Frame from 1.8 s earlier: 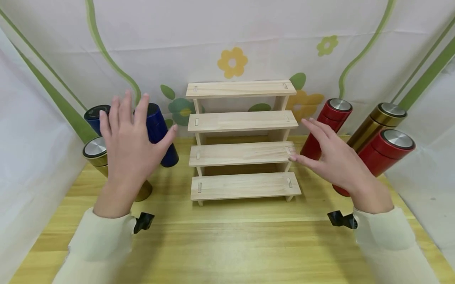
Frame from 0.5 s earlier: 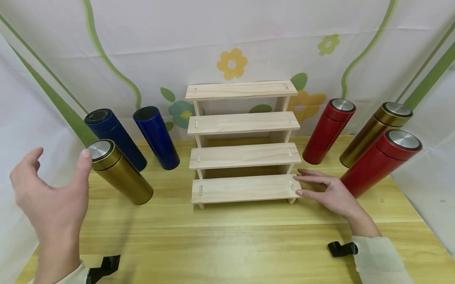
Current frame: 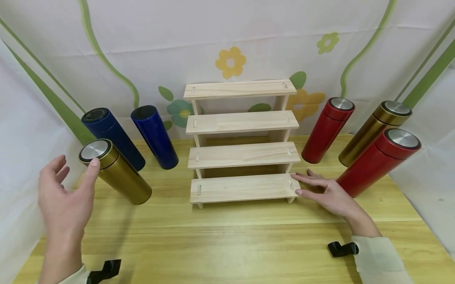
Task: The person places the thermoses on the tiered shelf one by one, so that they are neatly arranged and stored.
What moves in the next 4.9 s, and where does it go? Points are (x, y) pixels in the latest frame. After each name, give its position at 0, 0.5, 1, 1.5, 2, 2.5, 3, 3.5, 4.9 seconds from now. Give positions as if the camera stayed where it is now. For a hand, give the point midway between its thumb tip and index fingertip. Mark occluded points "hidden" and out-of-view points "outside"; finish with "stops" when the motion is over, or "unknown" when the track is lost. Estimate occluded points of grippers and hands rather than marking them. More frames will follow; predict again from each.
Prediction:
gold thermos: (118, 171) (118, 171) (118, 171) (118, 171) (118, 171) (118, 172) (118, 172) (118, 172) (134, 138)
left hand: (74, 160) (101, 164) (125, 176) (130, 181) (130, 181) (129, 180) (127, 179) (128, 179) (149, 152)

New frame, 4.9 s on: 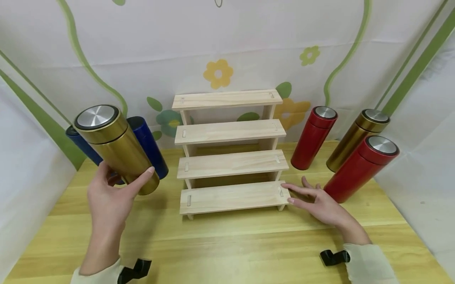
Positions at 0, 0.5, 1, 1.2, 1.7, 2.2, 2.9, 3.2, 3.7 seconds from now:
gold thermos: (119, 150) (130, 140) (139, 127) (143, 115) (165, 90) (184, 79) (209, 66) (213, 61) (231, 47)
left hand: (137, 162) (143, 153) (154, 142) (160, 133) (180, 111) (198, 100) (219, 88) (223, 84) (239, 70)

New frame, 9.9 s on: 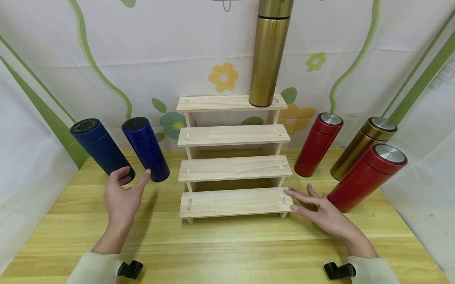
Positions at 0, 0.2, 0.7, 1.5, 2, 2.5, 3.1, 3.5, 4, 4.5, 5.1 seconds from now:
left hand: (136, 169) (138, 169) (145, 165) (149, 158) unknown

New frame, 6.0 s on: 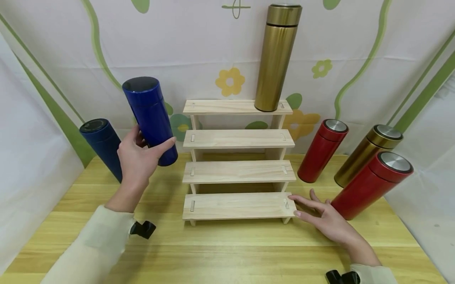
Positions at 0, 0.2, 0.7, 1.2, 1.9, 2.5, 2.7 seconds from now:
glossy royal blue thermos: (151, 121) (152, 116) (155, 96) (157, 79) (168, 55) (189, 43) (193, 42)
left hand: (161, 128) (162, 125) (168, 107) (172, 91) (180, 70) (200, 60) (203, 59)

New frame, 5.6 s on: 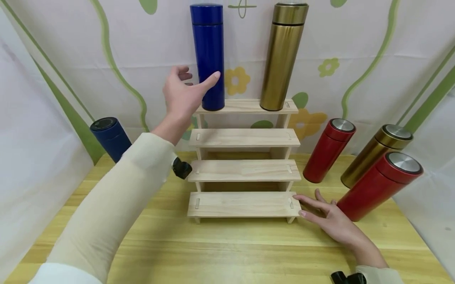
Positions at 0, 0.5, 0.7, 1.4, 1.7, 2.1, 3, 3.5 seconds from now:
left hand: (202, 68) (185, 96) (181, 109) (139, 141) (122, 157) (106, 163) (114, 161) (115, 159)

